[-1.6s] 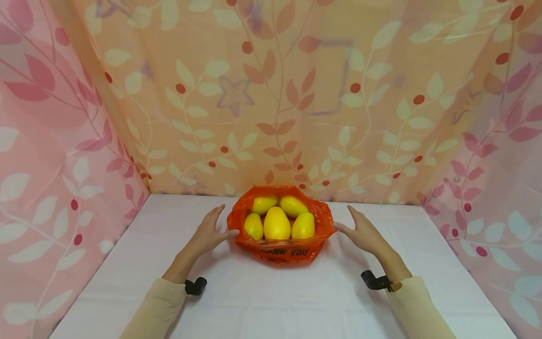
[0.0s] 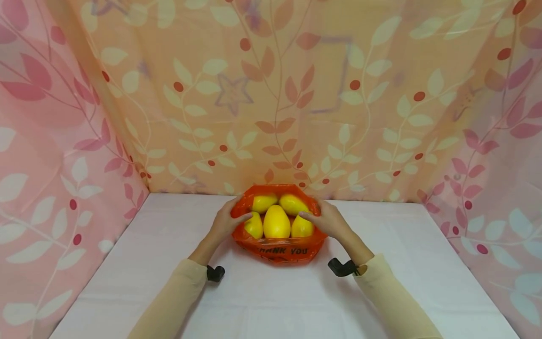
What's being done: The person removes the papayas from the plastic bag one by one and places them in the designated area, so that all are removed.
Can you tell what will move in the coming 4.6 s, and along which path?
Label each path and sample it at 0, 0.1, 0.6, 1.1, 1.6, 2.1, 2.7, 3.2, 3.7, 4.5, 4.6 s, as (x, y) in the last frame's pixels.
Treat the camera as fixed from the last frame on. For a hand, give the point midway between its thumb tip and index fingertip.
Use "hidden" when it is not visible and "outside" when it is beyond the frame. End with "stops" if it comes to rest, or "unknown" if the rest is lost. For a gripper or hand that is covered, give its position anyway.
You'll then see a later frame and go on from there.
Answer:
yellow papaya: (302, 226) (302, 226) (302, 226) (302, 226) (298, 224) (298, 220) (298, 218) (300, 215) (306, 212) (319, 203) (322, 203)
right hand: (304, 205) (303, 206) (301, 217) (298, 225) (296, 226) (298, 219) (296, 215) (297, 213) (302, 206) (316, 199) (319, 197)

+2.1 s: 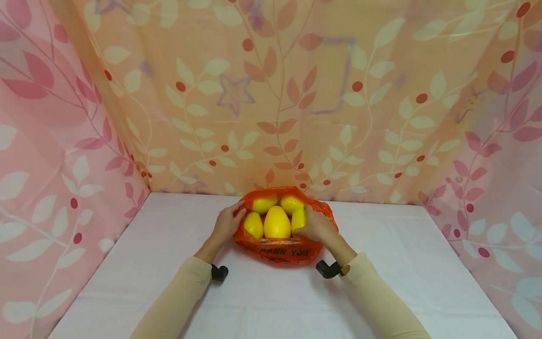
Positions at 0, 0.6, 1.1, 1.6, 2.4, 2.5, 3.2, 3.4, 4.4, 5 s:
yellow papaya: (299, 221) (299, 219) (301, 216) (307, 213) (320, 204) (323, 204) (339, 198) (342, 198) (349, 196) (350, 197)
right hand: (298, 220) (297, 216) (298, 214) (303, 207) (317, 200) (320, 198) (337, 194) (340, 193) (349, 192) (350, 196)

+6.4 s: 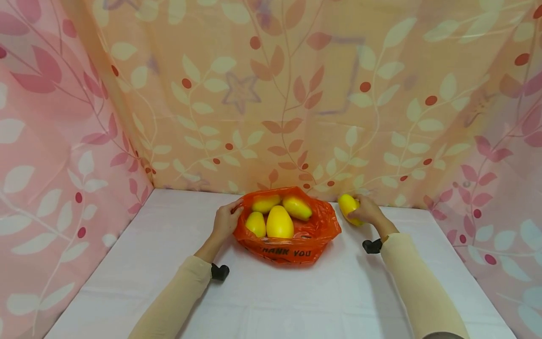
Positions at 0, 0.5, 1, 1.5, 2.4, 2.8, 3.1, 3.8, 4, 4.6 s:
right hand: (349, 206) (349, 206) (350, 206) (351, 203) (337, 186) (325, 187) (314, 188) (295, 198) (290, 203) (279, 215)

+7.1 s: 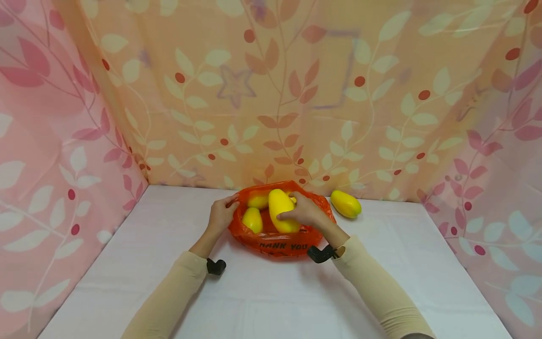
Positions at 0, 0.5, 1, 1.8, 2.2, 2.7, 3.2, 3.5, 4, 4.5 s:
large yellow papaya: (283, 211) (287, 211) (292, 206) (310, 188) (323, 182) (337, 181) (350, 182) (357, 185) (363, 186) (368, 189)
right hand: (282, 206) (285, 206) (290, 201) (310, 183) (322, 177) (337, 174) (349, 176) (356, 180) (364, 183) (369, 186)

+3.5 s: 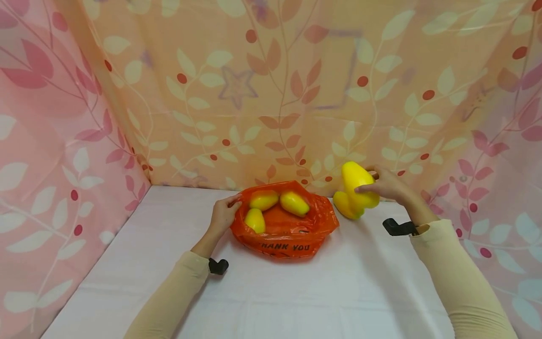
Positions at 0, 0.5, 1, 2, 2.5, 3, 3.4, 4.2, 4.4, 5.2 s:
large yellow papaya: (360, 186) (366, 187) (371, 190) (379, 202) (378, 206) stops
right hand: (359, 181) (367, 184) (372, 186) (378, 198) (378, 203) (377, 206) (378, 206) (381, 203) (384, 201) (363, 177)

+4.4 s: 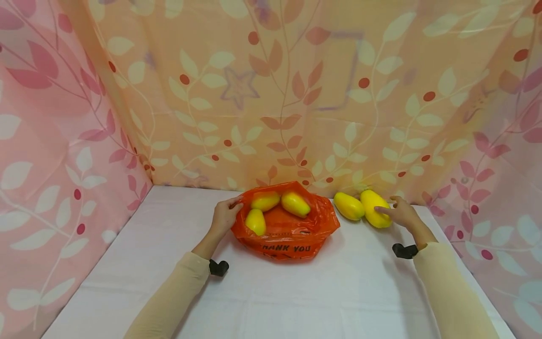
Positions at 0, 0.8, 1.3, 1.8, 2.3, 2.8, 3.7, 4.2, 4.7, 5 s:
right hand: (385, 202) (364, 178) (329, 183) (299, 190) (274, 197) (258, 210) (253, 221) (252, 222) (257, 221) (261, 217)

